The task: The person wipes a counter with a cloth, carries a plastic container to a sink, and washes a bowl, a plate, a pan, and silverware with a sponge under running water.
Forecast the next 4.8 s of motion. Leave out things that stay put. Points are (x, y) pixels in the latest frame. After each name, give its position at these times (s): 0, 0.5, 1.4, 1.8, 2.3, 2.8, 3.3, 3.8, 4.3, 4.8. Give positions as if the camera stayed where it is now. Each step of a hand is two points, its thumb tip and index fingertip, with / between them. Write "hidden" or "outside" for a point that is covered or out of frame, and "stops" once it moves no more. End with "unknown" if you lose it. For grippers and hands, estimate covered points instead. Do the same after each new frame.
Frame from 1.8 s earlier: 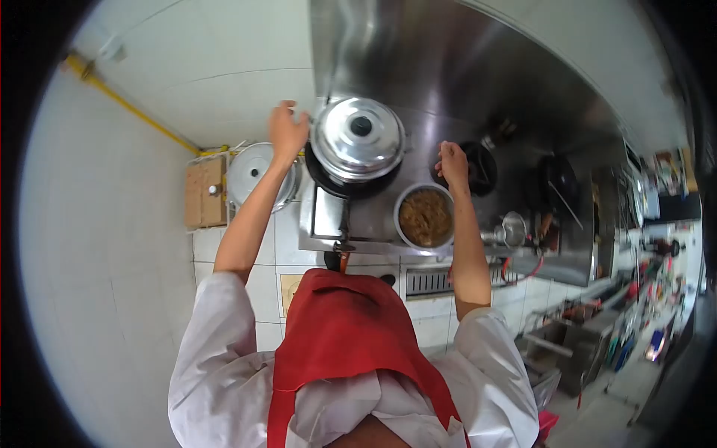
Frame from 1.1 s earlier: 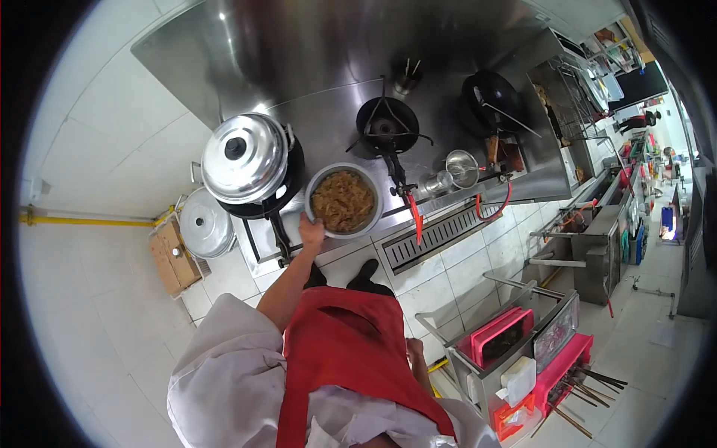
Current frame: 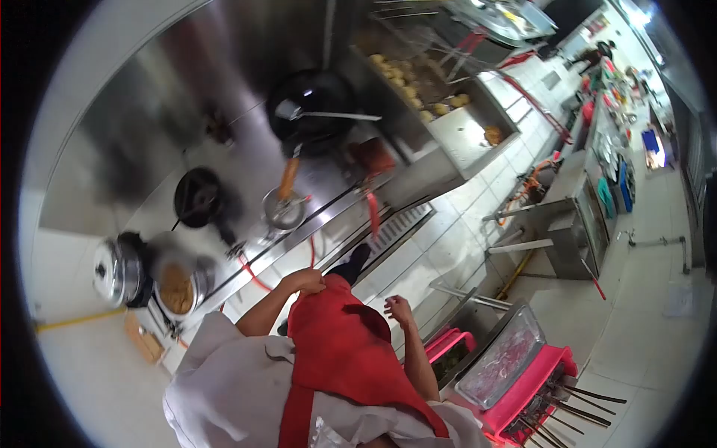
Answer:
teal wiping cloth: hidden hidden (546, 22) (546, 22) (546, 22) (546, 22) (543, 23) (548, 31) (532, 14) (548, 32)
left hand: (322, 290)/(317, 292) (389, 242)/(382, 242) (510, 126)/(504, 126) (532, 63)/(529, 63) (549, 20)/(548, 21) (553, 35)/(554, 37) (541, 31)/(544, 33) stops
right hand: (387, 298)/(385, 300) (473, 260)/(470, 264) (537, 142)/(536, 145) (560, 123)/(558, 124) (559, 46)/(558, 48) (547, 27)/(549, 26) (545, 25)/(543, 21) (552, 32)/(549, 31) (534, 14)/(532, 10) (549, 28)/(546, 26)

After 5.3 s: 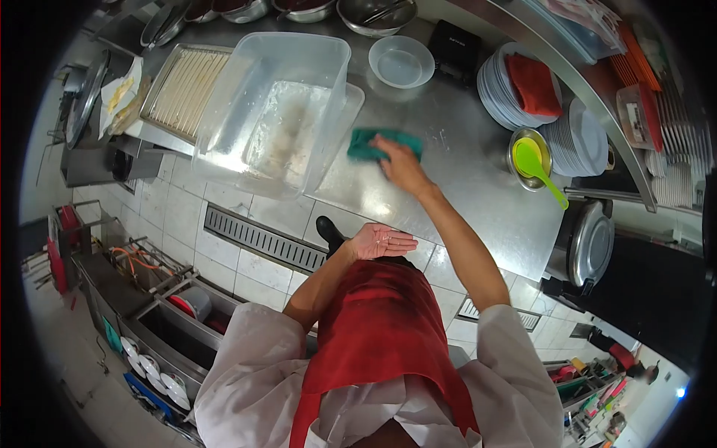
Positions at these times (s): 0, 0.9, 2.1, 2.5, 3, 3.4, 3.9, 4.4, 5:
clear plastic container: (276, 114) (276, 114) (276, 114) (276, 114) (276, 114) (276, 114) (281, 109) (415, 183) (295, 151)
clear plastic lid: (310, 134) (310, 134) (310, 134) (310, 134) (310, 134) (310, 134) (310, 134) (274, 162) (251, 176)
teal wiping cloth: (384, 146) (473, 196) hidden (477, 210) (477, 210) (471, 190) (474, 178) stops
left hand: (391, 224)/(411, 238) (418, 262)/(429, 272) (489, 410)/(481, 411) (466, 382)/(475, 381) (431, 339)/(434, 338) (342, 348)/(344, 344) (224, 171)/(227, 172) (243, 209)/(241, 206) (203, 240)/(207, 237)
right hand: (384, 160)/(374, 143) (468, 215)/(481, 200) (407, 374)/(399, 369) (446, 360)/(439, 353) (448, 320)/(440, 311) (446, 192)/(457, 172) (319, 140)/(325, 126) (466, 238)/(466, 208) (367, 175)/(370, 160)

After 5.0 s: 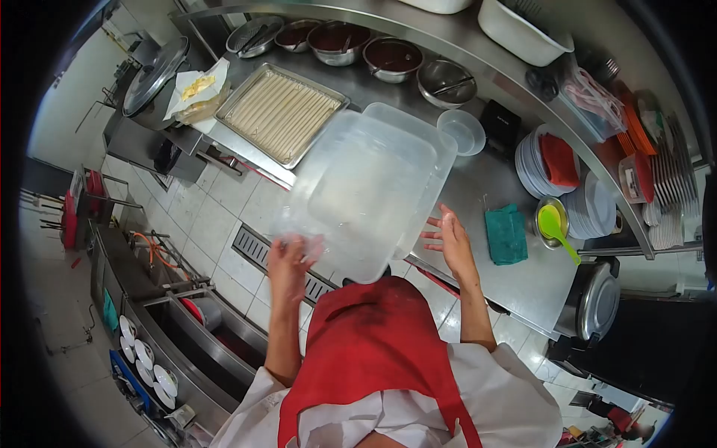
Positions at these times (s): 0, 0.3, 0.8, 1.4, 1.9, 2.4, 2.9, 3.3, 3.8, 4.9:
clear plastic container: (379, 188) (381, 182) (378, 179) (305, 237) (240, 247) (267, 210) (336, 198) (353, 218) (479, 341) (566, 444)
clear plastic lid: (353, 196) (387, 177) (400, 174) (313, 224) (238, 237) (298, 198) (376, 195) (395, 236) (515, 381) outside
teal wiping cloth: (505, 234) (505, 234) (505, 234) (421, 161) (431, 228) (429, 212) (521, 261) (542, 305) (571, 356) hidden
left hand: (294, 238)/(296, 237) (334, 220)/(332, 228) (332, 213)/(332, 228) (241, 269)/(249, 271) (195, 305)/(200, 297) (207, 244)/(214, 237) (261, 185)/(267, 191) (281, 204)/(285, 212) (496, 331)/(491, 337) (590, 433)/(589, 432)
right hand: (442, 215)/(441, 206) (432, 214)/(444, 195) (468, 212)/(479, 198) (407, 154)/(421, 141) (418, 238)/(426, 216) (414, 214)/(427, 199) (521, 253)/(533, 254) (544, 294)/(555, 295) (548, 395)/(543, 373) outside

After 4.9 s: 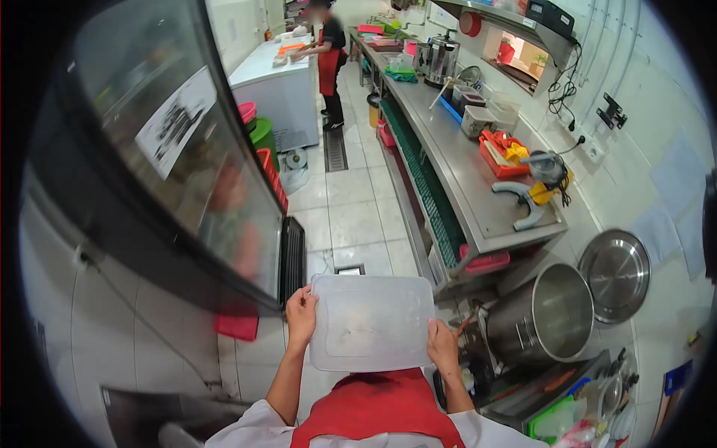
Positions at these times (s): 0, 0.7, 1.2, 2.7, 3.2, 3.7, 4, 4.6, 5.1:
clear plastic container: (371, 324) (355, 129) (359, 82) (349, 68) (342, 66) (335, 58) (335, 48) (343, 24) (352, 22)
clear plastic lid: (371, 323) (355, 117) (359, 73) (349, 63) (342, 62) (335, 54) (335, 44) (343, 20) (352, 19)
left hand: (313, 296)/(312, 303) (324, 122)/(324, 126) (342, 79)/(342, 81) (347, 62)/(347, 65) (339, 61)/(339, 63) (332, 53)/(333, 55) (330, 43)/(329, 44) (335, 20)/(335, 20) (348, 17)/(349, 19)
right hand: (433, 319)/(434, 329) (381, 105)/(385, 112) (374, 63)/(378, 67) (397, 25)/(398, 23) (399, 26)/(400, 27) (392, 21)/(395, 20) (367, 20)/(368, 19) (351, 20)/(352, 20) (360, 19)/(360, 19)

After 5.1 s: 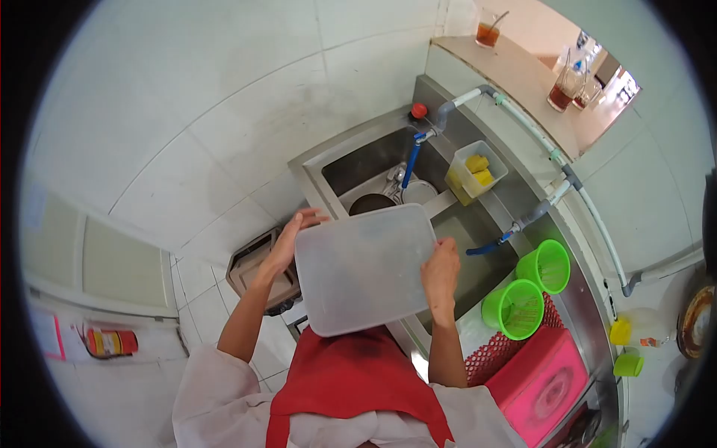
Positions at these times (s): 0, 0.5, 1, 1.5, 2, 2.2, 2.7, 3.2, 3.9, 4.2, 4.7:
clear plastic container: (366, 270) (388, 244) (434, 328) (461, 350) (452, 345) stops
clear plastic lid: (366, 269) (388, 233) (441, 331) (469, 352) stops
small white dish: hidden hidden hidden hidden hidden hidden hidden hidden hidden (404, 177) (393, 205)
left hand: (302, 216)/(320, 224) (370, 169)/(387, 185) (452, 277)/(464, 266) (463, 293)/(467, 283) (364, 187)/(368, 194) (358, 177)/(362, 182) (400, 203)/(399, 204) (402, 208)/(408, 202) (396, 196)/(402, 197) (388, 184)/(395, 180) (382, 198)/(391, 202)
right hand: (438, 251)/(440, 246) (452, 272)/(452, 275) (450, 397)/(446, 401) (510, 394)/(511, 401) (468, 234)/(477, 229) (431, 136)/(443, 139) (415, 132)/(426, 135) (418, 125)/(425, 132) (408, 199)/(410, 206) (392, 218)/(389, 221) (474, 167)/(480, 167)

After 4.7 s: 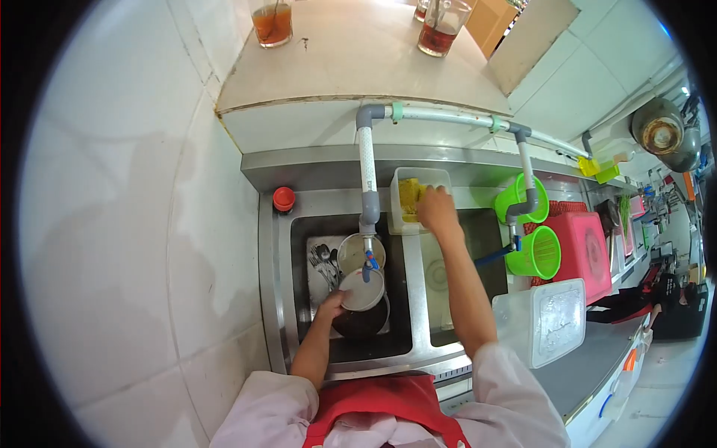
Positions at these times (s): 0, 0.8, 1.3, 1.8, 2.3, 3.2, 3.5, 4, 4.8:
small white dish: (362, 289) (360, 322) (349, 320) (355, 324) (342, 315) (448, 313) hidden hidden hidden
yellow sponge: (427, 202) (339, 303) (352, 330) (377, 315) (371, 304) (493, 307) (481, 246) (406, 204) (420, 332)
left hand: (351, 298)/(354, 286) (329, 318)/(328, 305) (325, 312)/(324, 306) (356, 323)/(358, 315) (341, 319)/(340, 313) (423, 315)/(436, 291) (457, 296)/(462, 284) (364, 306)/(360, 305) (348, 263)/(335, 254)
right hand: (420, 205)/(422, 197) (337, 316)/(347, 305) (355, 340)/(349, 330) (368, 321)/(373, 306) (370, 322)/(375, 301) (490, 307)/(488, 300) (480, 254)/(495, 231) (398, 203)/(402, 183) (413, 320)/(418, 313)

